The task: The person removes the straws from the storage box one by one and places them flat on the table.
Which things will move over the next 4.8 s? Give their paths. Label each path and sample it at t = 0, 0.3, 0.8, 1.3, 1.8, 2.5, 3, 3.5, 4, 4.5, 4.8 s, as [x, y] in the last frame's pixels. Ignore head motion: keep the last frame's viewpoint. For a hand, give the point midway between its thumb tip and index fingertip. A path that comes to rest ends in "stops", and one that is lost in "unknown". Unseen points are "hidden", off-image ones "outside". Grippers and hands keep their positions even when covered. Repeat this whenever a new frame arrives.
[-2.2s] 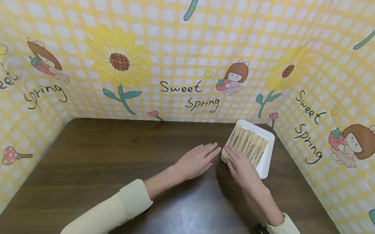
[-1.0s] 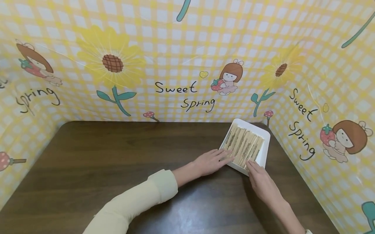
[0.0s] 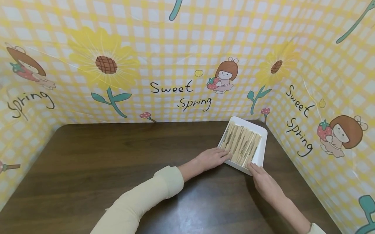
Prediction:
white plastic tray: [243, 146] [243, 146] [239, 147] [233, 147] [223, 147] [210, 147] [202, 148] [196, 149] [190, 150] [185, 151] [185, 151]
left hand: [219, 155] [219, 156] [217, 158] [211, 159] [202, 161] [191, 164] [183, 167] [177, 170] [171, 173] [165, 176] [165, 176]
right hand: [244, 170] [244, 170] [241, 171] [236, 172] [228, 171] [217, 172] [210, 173] [205, 174] [199, 175] [194, 176] [194, 177]

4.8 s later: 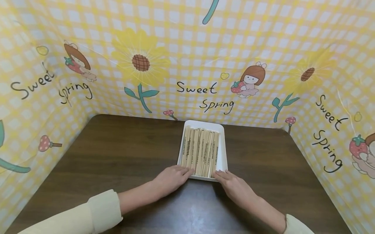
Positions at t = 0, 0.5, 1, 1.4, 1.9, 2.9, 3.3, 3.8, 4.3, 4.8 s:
straw in brown paper wrapper: hidden [216, 154] [216, 154] [216, 154] [214, 154] [209, 152] [207, 152] [208, 152] [212, 151] [214, 151]
right hand: [211, 176] [211, 176] [209, 175] [209, 157] [207, 154] [204, 148] [201, 146] [202, 148] [207, 145] [208, 144]

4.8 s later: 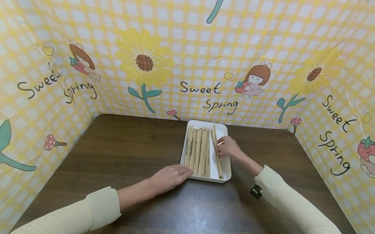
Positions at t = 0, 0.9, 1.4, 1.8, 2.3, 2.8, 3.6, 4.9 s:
straw in brown paper wrapper: [217, 151] [236, 150] [248, 154] [255, 158] [258, 164] [256, 164] [249, 151] [249, 151]
right hand: [211, 145] [228, 142] [239, 145] [246, 150] [249, 155] [248, 157] [241, 150] [210, 143]

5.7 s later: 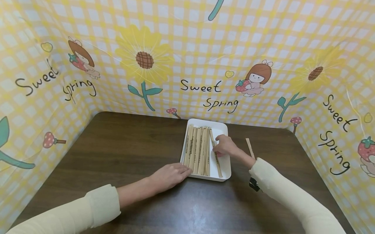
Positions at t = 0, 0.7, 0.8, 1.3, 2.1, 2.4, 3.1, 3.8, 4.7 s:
straw in brown paper wrapper: [216, 153] [216, 153] [216, 153] [221, 148] [237, 147] [244, 151] [258, 159] [258, 164] [254, 157]
right hand: [209, 144] [209, 145] [210, 144] [214, 140] [230, 140] [236, 144] [250, 152] [250, 156] [247, 151]

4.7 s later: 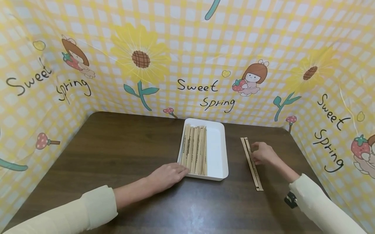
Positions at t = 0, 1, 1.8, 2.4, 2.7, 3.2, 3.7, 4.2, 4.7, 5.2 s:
straw in brown paper wrapper: hidden [205, 150] [205, 150] [207, 151] [209, 152] [209, 152] [213, 150] [220, 147] [236, 147] [249, 154]
right hand: [244, 150] [215, 136] [202, 142] [200, 143] [202, 145] [201, 145] [206, 142] [212, 138] [228, 138] [240, 144]

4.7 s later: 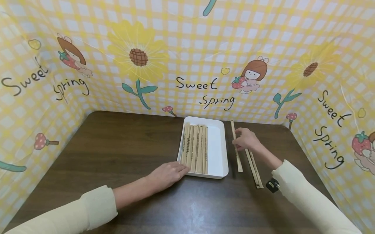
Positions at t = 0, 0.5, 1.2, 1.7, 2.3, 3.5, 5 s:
straw in brown paper wrapper: [236, 146] [248, 152] [256, 159] [257, 161] [256, 161] [251, 153] [251, 153]
right hand: [227, 136] [240, 142] [246, 151] [246, 153] [246, 152] [222, 134] [201, 140]

